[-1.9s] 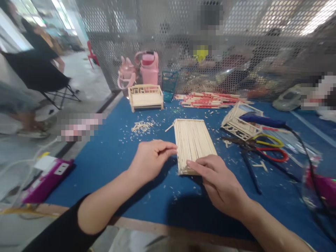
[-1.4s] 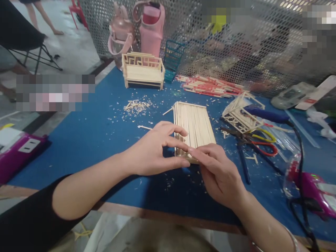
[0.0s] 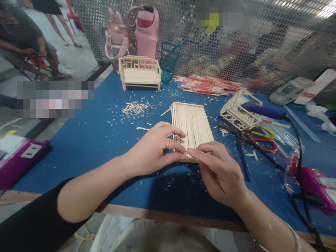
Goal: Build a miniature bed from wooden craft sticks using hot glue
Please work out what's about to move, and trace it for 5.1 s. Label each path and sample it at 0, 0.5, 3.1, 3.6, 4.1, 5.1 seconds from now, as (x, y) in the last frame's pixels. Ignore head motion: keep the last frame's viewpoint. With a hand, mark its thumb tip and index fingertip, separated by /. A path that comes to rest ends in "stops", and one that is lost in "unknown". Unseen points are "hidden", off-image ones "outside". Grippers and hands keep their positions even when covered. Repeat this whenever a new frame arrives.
short wooden post: (186, 153) (186, 154) (179, 155) stops
right hand: (204, 163)/(187, 149) (204, 163)/(205, 140) unknown

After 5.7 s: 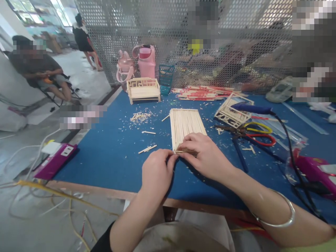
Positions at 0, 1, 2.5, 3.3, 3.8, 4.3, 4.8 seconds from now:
slatted wooden bed base: (187, 128) (190, 129) (191, 134) stops
short wooden post: (175, 151) (183, 143) (175, 148) stops
left hand: (174, 155)/(175, 156) (182, 140)/(186, 142) (195, 210)/(191, 188) (205, 211)/(215, 207) outside/(231, 244) outside outside/(233, 216)
right hand: (181, 151)/(177, 153) (185, 154)/(178, 152) (201, 194)/(202, 216) (212, 210)/(187, 218) unknown

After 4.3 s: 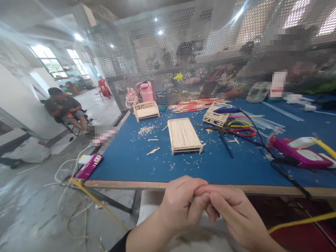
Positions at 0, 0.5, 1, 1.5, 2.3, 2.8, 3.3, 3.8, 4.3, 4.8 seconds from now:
short wooden stick: (151, 152) (151, 152) (151, 152) (151, 152) (147, 149) (171, 168) (198, 167) (202, 138) (197, 138) (200, 132)
left hand: (210, 196)/(213, 189) (196, 186)/(194, 160) (182, 170)/(185, 154) (171, 169)/(177, 170) (145, 148)/(146, 152) (171, 170)/(171, 174) (201, 167)/(196, 174) (196, 161)/(196, 154) (196, 159)/(193, 158) (196, 152)/(192, 154)
right hand: (211, 194)/(195, 209) (206, 176)/(199, 177) (199, 181)/(191, 185) (203, 163)/(199, 162) (195, 153)/(196, 157) (193, 158)/(189, 157) (196, 166)/(189, 168) (199, 140)/(199, 143) (192, 136)/(196, 142) (196, 133)/(200, 138)

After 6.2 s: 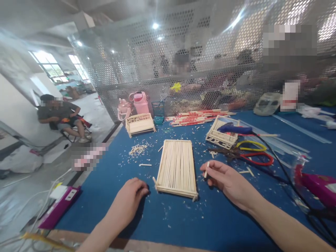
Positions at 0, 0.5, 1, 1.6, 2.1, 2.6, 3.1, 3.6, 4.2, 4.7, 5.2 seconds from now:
slatted wooden bed base: (177, 167) (177, 167) (177, 167) (176, 174) stops
short wooden stick: (206, 169) (206, 169) (193, 139) (209, 157) (213, 179) (203, 143) (201, 150) (200, 150) stops
short thin wooden stick: (145, 165) (146, 163) (142, 170) (134, 184) (134, 177) (125, 148) (133, 154) (134, 155) (136, 166) (135, 172) (135, 172)
short wooden post: (155, 181) (155, 181) (155, 181) (155, 181) (155, 181) (155, 181) (155, 181) (155, 181) (155, 181) (155, 181) (146, 156)
left hand: (145, 184)/(145, 192) (144, 161)/(144, 166) unknown
right hand: (204, 166)/(205, 172) (203, 165)/(204, 172) (192, 142)/(192, 145) (204, 159)/(211, 165) (210, 180)/(215, 191) (200, 148)/(205, 151) (198, 149)/(200, 152) (197, 151)/(199, 154) (197, 152)/(198, 156) (199, 153)/(200, 157) (199, 154)/(199, 158)

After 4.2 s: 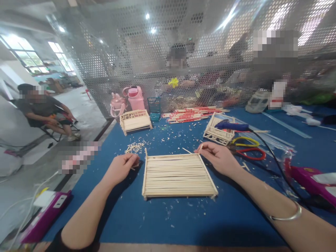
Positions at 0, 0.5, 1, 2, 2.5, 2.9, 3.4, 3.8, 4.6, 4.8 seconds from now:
blue hot glue gun: (232, 126) (232, 126) (232, 126) (232, 126) (232, 126) (229, 123) (261, 115) (232, 146) stops
short wooden stick: (201, 149) (200, 150) (201, 150) (200, 149) (205, 161) hidden hidden hidden hidden hidden
left hand: (140, 155)/(139, 161) (135, 149)/(133, 150) (149, 150)/(150, 150) (163, 149)/(164, 143) (203, 167)/(209, 170) (213, 216)/(214, 215) (202, 206)/(207, 209) stops
right hand: (198, 150)/(199, 153) (200, 151)/(200, 154) (200, 151)/(200, 155) (199, 151)/(198, 154) (210, 155)/(206, 152) (228, 131)/(227, 126) (250, 129)/(245, 129) (233, 149)/(232, 164) (229, 150)/(241, 164) (230, 150)/(242, 163)

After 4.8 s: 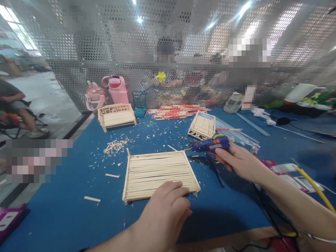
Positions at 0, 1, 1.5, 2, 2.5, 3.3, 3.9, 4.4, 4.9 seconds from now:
blue hot glue gun: (213, 145) (227, 110) (211, 123) (213, 127) stops
short wooden stick: hidden hidden (184, 201) (182, 171) (189, 146) (185, 146) stops
left hand: (187, 207)/(190, 210) (187, 209)/(191, 209) (185, 199)/(189, 199) (192, 163)/(172, 147) (101, 133)/(104, 135) (110, 139)/(113, 139) (110, 140)/(113, 139) (114, 140)/(117, 140) (113, 139)/(115, 139)
right hand: (212, 148)/(221, 161) (223, 115)/(224, 114) (203, 124)/(203, 120) (187, 174)/(177, 165) (189, 142)/(190, 148) (185, 147)/(184, 150) (185, 148)/(185, 152) (185, 148)/(183, 152) (192, 149)/(185, 148)

